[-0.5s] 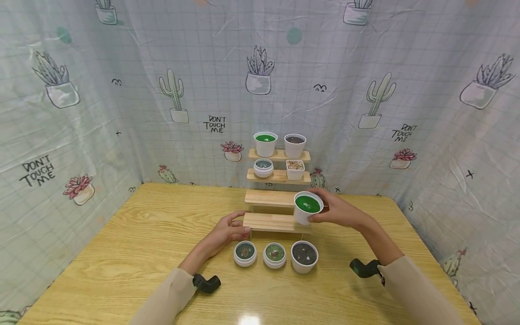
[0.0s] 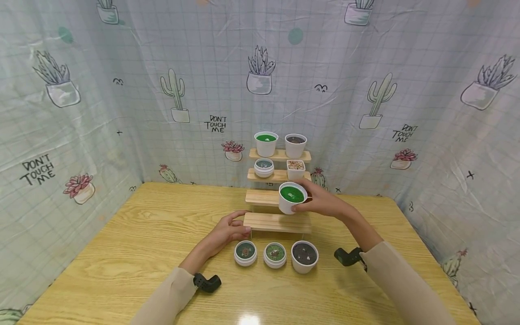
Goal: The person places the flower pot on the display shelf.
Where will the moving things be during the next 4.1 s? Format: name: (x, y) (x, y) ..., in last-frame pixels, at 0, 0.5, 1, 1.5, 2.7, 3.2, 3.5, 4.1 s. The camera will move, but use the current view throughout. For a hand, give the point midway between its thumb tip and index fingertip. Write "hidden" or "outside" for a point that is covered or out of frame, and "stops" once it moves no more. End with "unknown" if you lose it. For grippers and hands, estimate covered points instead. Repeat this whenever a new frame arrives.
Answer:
white flower pot with bright green filling: (292, 198) (278, 193) (268, 192) (265, 190) stops
right hand: (289, 196) (277, 193) (267, 192) (265, 191) (263, 190) (262, 191) (266, 191) (278, 199)

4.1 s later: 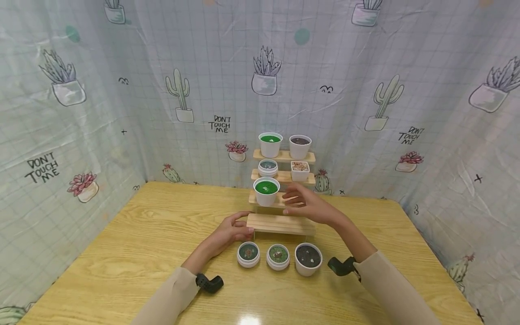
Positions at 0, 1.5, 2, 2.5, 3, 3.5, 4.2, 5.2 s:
right hand: (282, 200) (309, 242) (309, 252) (309, 258) (308, 259) (304, 259) (303, 260) (302, 252)

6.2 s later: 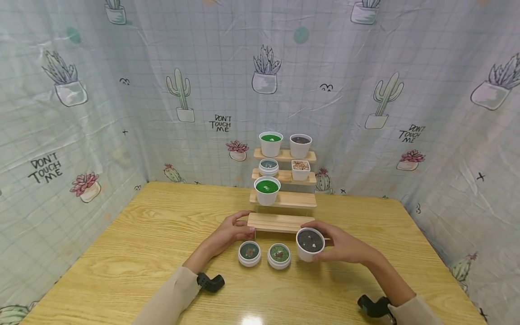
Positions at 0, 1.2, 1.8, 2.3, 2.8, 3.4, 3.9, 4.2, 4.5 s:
white flower pot with dark gray filling: (310, 244) (302, 220) (303, 206) (305, 193) stops
right hand: (305, 242) (297, 218) (298, 204) (305, 192) stops

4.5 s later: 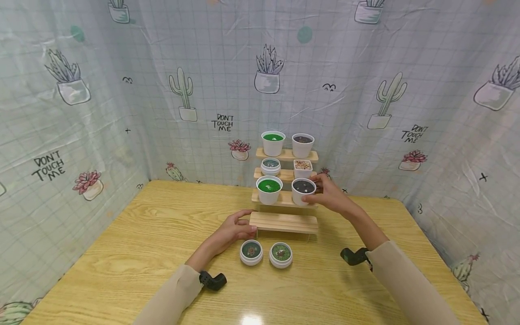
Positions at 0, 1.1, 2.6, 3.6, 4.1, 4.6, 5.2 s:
right hand: (305, 189) (309, 190) (289, 233) (278, 244) (277, 248) stops

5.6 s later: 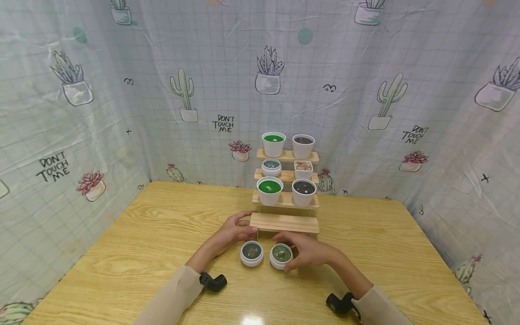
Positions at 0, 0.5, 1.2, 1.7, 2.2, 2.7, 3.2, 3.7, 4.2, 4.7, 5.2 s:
small round white pot with light green filling: (281, 256) (281, 255) (280, 254) (280, 248) (274, 235) (269, 223) (269, 219) stops
right hand: (276, 256) (276, 257) (274, 255) (273, 249) (269, 234) (265, 222) (266, 219) (269, 216) stops

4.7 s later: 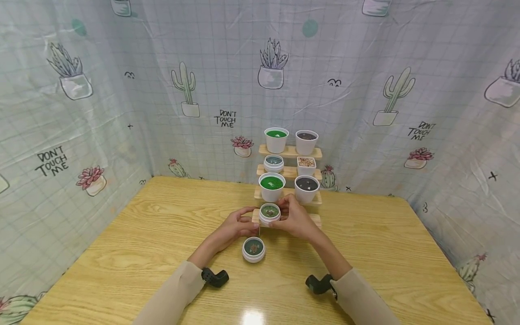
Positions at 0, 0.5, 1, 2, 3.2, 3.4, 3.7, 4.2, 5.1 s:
right hand: (272, 214) (272, 214) (273, 216) (283, 232) (249, 251) (247, 253) (247, 255) (248, 259) (251, 257)

